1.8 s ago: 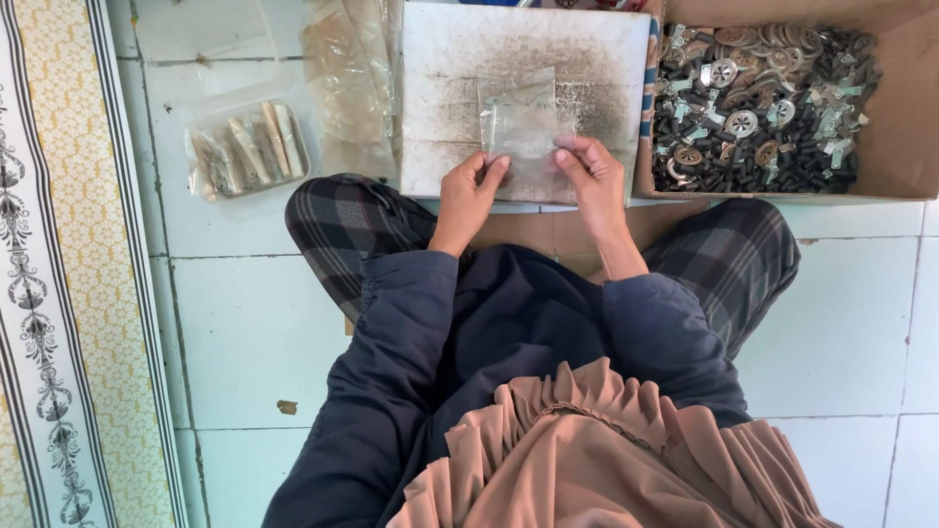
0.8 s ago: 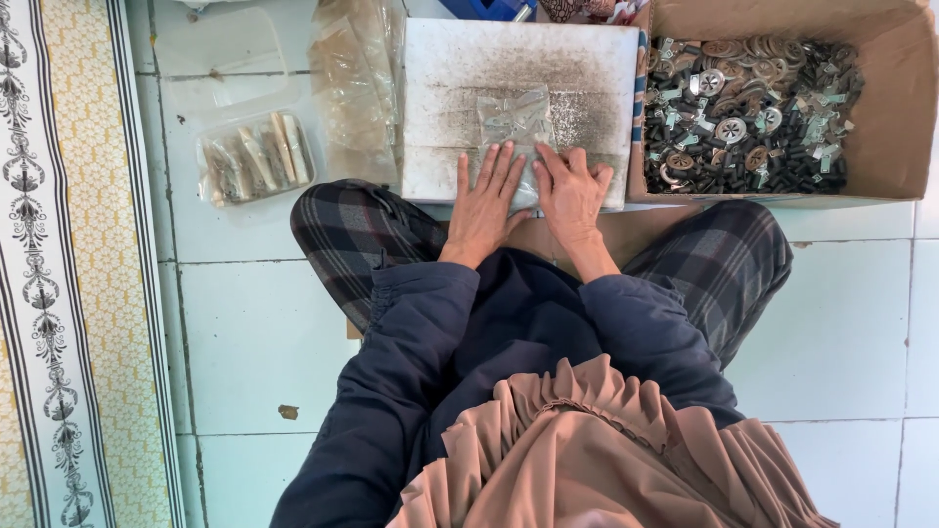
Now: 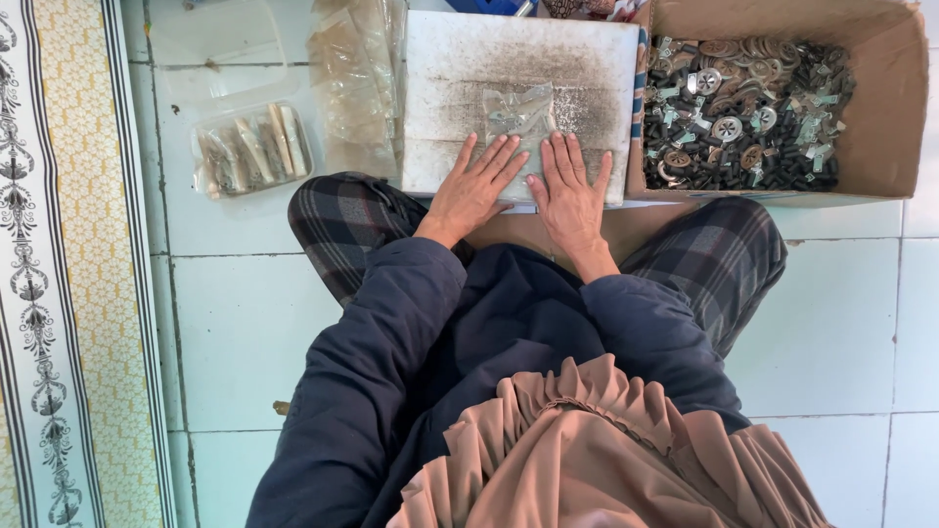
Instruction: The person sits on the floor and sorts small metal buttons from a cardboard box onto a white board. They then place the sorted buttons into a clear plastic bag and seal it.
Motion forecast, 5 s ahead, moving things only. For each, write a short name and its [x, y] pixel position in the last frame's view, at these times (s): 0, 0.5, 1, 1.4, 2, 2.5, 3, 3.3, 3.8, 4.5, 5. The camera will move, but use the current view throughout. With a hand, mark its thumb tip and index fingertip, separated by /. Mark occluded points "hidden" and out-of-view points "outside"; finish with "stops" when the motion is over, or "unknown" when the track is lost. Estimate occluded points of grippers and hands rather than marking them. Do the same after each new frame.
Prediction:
left hand: [513, 204]/[528, 152] [508, 202]/[529, 153] [506, 198]/[515, 175] [497, 168]/[492, 157] [496, 147]/[510, 139] [524, 170]/[527, 154] [508, 162]/[498, 162] [500, 153]/[488, 162] [505, 158]/[511, 153] [499, 149]/[489, 157] [501, 157]/[510, 140]
right hand: [529, 176]/[544, 140] [538, 201]/[532, 167] [545, 188]/[536, 174] [551, 157]/[552, 149] [560, 157]/[548, 143] [533, 174]/[535, 154] [549, 155]/[553, 152] [556, 148]/[564, 149] [556, 151]/[559, 146] [556, 141]/[568, 139] [548, 145]/[551, 134]

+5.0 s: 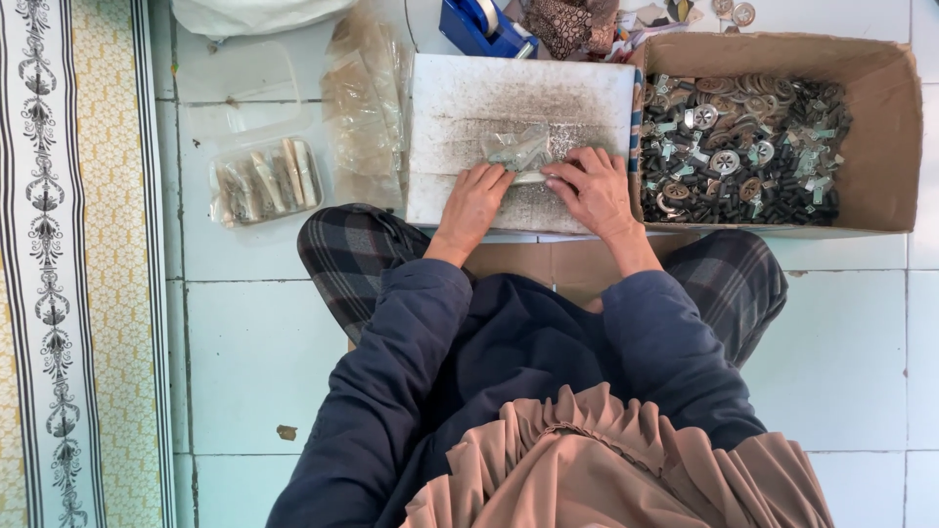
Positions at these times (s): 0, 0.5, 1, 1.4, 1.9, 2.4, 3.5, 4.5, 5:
left hand: [501, 191]/[510, 174] [508, 175]/[499, 176] [501, 169]/[500, 172] [498, 173]/[496, 172] [503, 174]/[493, 179] [495, 177]/[507, 170] stops
right hand: [546, 180]/[549, 170] [541, 181]/[547, 169] [543, 178]/[543, 162] [541, 182]/[542, 170] [545, 173]/[545, 168] [544, 175]/[545, 170] [522, 39]/[522, 42] [549, 59]/[558, 58] [533, 127]/[533, 118]

